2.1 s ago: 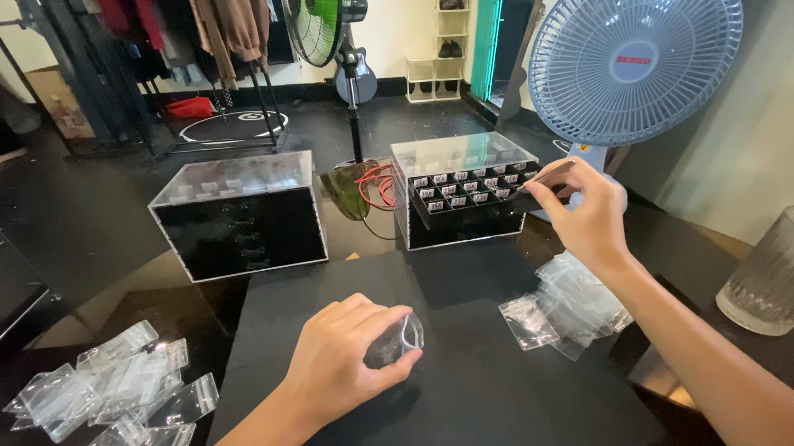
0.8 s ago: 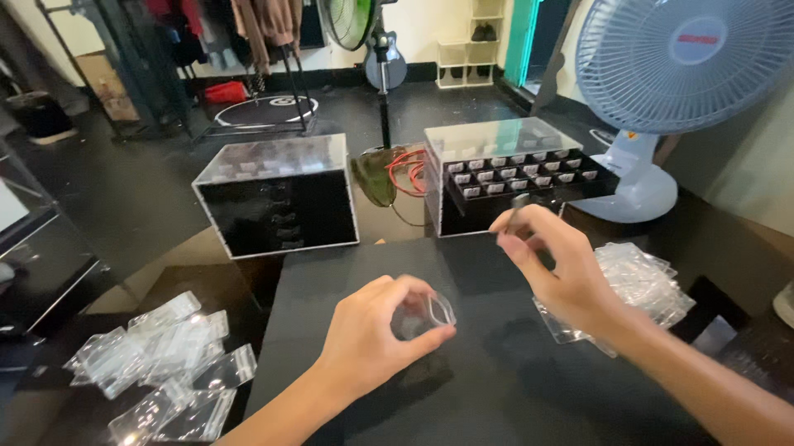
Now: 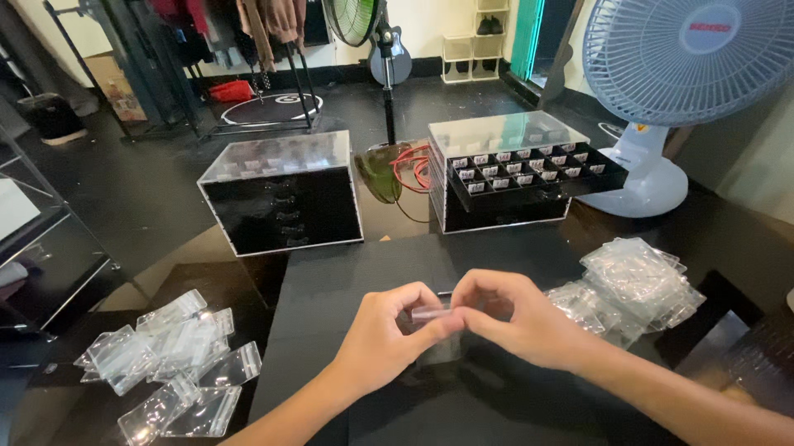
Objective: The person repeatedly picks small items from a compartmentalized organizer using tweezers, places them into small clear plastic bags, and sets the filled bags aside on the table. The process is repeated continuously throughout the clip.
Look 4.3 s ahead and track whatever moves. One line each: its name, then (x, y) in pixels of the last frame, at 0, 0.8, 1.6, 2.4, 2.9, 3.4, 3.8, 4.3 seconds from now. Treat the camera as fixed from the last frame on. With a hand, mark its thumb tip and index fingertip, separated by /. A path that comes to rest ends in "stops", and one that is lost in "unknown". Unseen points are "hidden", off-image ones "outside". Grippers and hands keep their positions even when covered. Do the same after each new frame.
small clear zip bag: (435, 333) (451, 332) (461, 318) (621, 261) hidden hidden hidden hidden
small clear zip bag: (175, 312) (175, 312) (175, 312) (175, 312) (157, 312) (353, 305) (473, 319) (465, 325)
left hand: (460, 320)/(434, 332) (452, 315)/(440, 334) (455, 321)/(459, 307) (211, 331)/(209, 306) (187, 310)/(184, 282) (369, 295)/(366, 297) (477, 326)/(472, 301) (455, 308)/(466, 326)
right hand: (458, 313)/(457, 318) (461, 311)/(462, 317) (470, 301)/(476, 307) (575, 267)/(575, 270) (542, 287)/(552, 297) (492, 308)/(482, 315) (476, 311)/(478, 325) (476, 320)/(486, 327)

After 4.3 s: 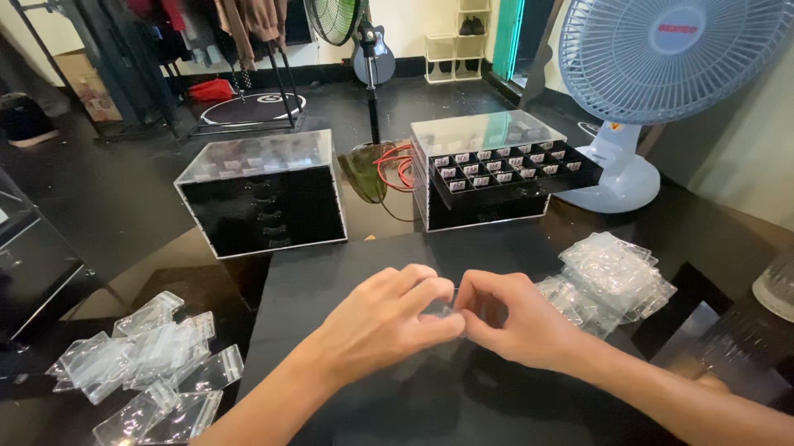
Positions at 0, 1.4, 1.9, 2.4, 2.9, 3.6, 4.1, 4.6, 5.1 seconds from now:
metal tweezers: hidden (581, 142) (573, 154) (567, 155) (566, 156) (575, 148) (567, 156) (574, 153) (569, 157)
small clear zip bag: (442, 320) (422, 296) (435, 298) (432, 299) (431, 300) (416, 286) (420, 293) stops
left hand: (435, 304)/(447, 322) (441, 306)/(434, 281) (446, 311)/(443, 282) (445, 313)/(442, 285) (444, 312)/(441, 284) (432, 301)/(426, 275) (436, 308)/(431, 281) stops
right hand: (457, 316)/(467, 323) (579, 147)/(583, 148) (560, 162)/(560, 165) (559, 166)/(557, 167) (559, 166)/(555, 167) (568, 151)/(571, 156) (563, 160)/(568, 161) (576, 155)/(578, 156) (564, 160)/(566, 162)

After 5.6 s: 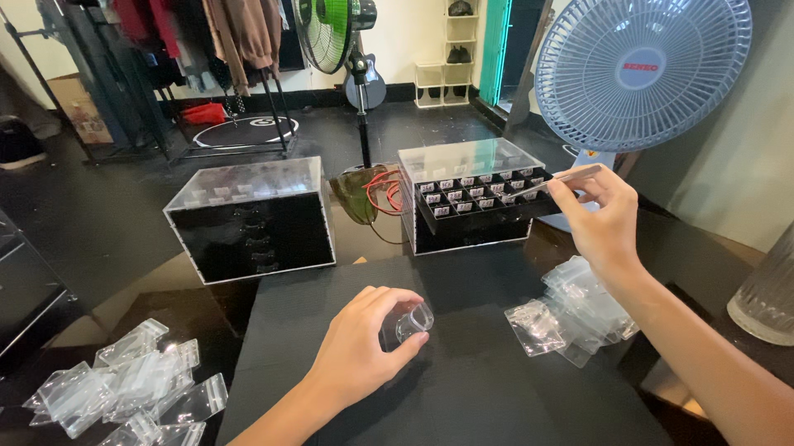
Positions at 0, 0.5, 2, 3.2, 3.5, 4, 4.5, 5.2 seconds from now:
metal tweezers: (552, 182) (461, 263) (470, 283) stops
small clear zip bag: (407, 322) (405, 314) (431, 342) (582, 285) (571, 287) hidden hidden hidden
small clear zip bag: (135, 341) (135, 341) (135, 341) (123, 337) (120, 336) (142, 304) (436, 320) (431, 349)
left hand: (423, 337)/(420, 307) (430, 327)/(417, 300) (434, 326)/(428, 327) (220, 303)/(219, 312) (142, 336)/(148, 315) (143, 291)/(151, 302) (432, 335)/(439, 308) (426, 334)/(434, 346)
right hand: (554, 184)/(556, 184) (460, 263)/(454, 259) (436, 317)/(441, 327) (580, 268)/(581, 266) (551, 259)/(542, 251) (496, 295)/(488, 291) (441, 317)/(433, 329) (437, 348)/(442, 356)

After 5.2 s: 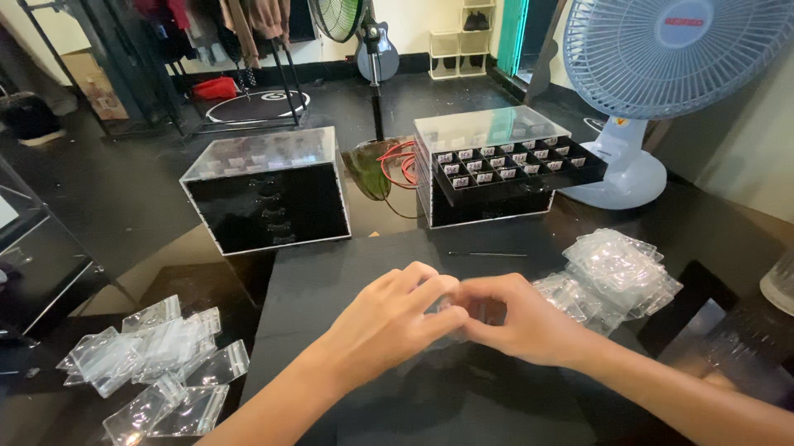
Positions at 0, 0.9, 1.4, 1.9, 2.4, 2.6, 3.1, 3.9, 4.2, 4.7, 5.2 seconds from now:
metal tweezers: (488, 254) (481, 253) (483, 256) (578, 147) (576, 149) (570, 155) (578, 148) (574, 151) (572, 150) (581, 148) (581, 148)
small clear zip bag: (448, 320) (423, 299) (426, 301) stops
left hand: (442, 305)/(450, 317) (435, 308)/(434, 280) (437, 312)/(437, 284) (438, 314)/(438, 289) stops
right hand: (453, 319)/(458, 328) (487, 259)/(480, 247) (486, 257)/(491, 260) (575, 146)/(576, 149) (575, 145)/(582, 152) (569, 154)/(566, 156) (578, 144)/(581, 147) (572, 149)/(577, 151) (571, 147)/(578, 150) (579, 145)/(583, 150) (580, 145)/(586, 150)

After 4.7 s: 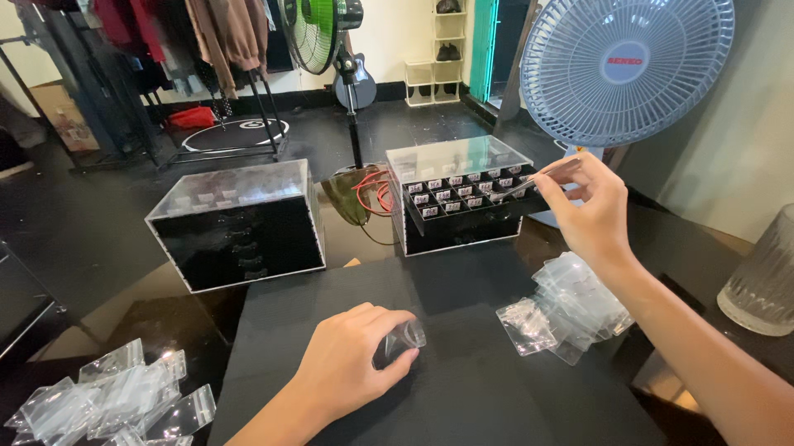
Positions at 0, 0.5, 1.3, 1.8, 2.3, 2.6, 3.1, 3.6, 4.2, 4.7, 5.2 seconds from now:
metal tweezers: (541, 178) (540, 178) (545, 174) (437, 279) (475, 276) (472, 280) (467, 290) stops
small clear zip bag: (399, 341) (400, 341) (400, 341) (394, 325) (388, 340) (401, 350) (409, 351) (415, 351) (418, 344) (420, 346) (567, 280)
left hand: (411, 350)/(412, 326) (412, 352)/(412, 327) (412, 353)/(410, 327) (412, 341)/(411, 319) (411, 329)/(381, 342) (426, 343)/(392, 349) (415, 329)/(411, 336) (412, 327)/(412, 336) (408, 322)/(416, 325) (416, 329)/(417, 338) (236, 323)/(232, 338)
right hand: (539, 176)/(543, 181) (540, 176)/(545, 181) (546, 172)/(553, 176) (443, 274)/(438, 277) (468, 290)/(459, 283) (417, 322)/(421, 324) (421, 324)/(423, 331) (426, 325)/(428, 333) (426, 317)/(429, 326) (424, 328)/(424, 334) (558, 259)/(559, 262)

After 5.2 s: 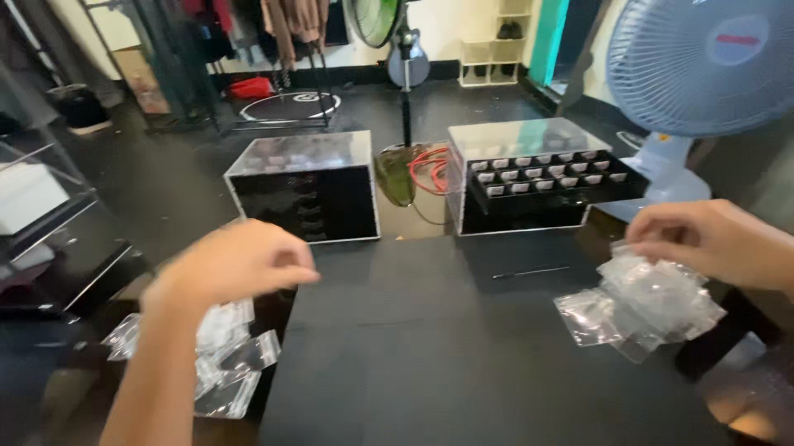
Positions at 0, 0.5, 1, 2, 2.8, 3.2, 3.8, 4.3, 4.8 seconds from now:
metal tweezers: (531, 273) (531, 273) (531, 273) (531, 273) (531, 273) (524, 272) (636, 150) (628, 163) (626, 164)
small clear zip bag: (648, 273) (604, 275) stops
small clear zip bag: (193, 300) (187, 303) (336, 245) (473, 335) (476, 324) (460, 317) (461, 312) (468, 316) (468, 316)
left hand: (312, 275)/(306, 289) (203, 294)/(207, 286) (340, 232)/(340, 223) (472, 322)/(485, 328) (487, 327)/(483, 308) (476, 331)/(464, 304) (475, 327)/(466, 299) (480, 330)/(472, 305) (481, 330)/(475, 305)
right hand: (635, 251)/(635, 254) (614, 237)/(616, 240) (532, 283)/(522, 284) (488, 324)/(492, 329) (490, 314)/(500, 325) (521, 279)/(516, 275) (649, 137)/(660, 144) (619, 166)/(630, 175) (619, 162)/(630, 172)

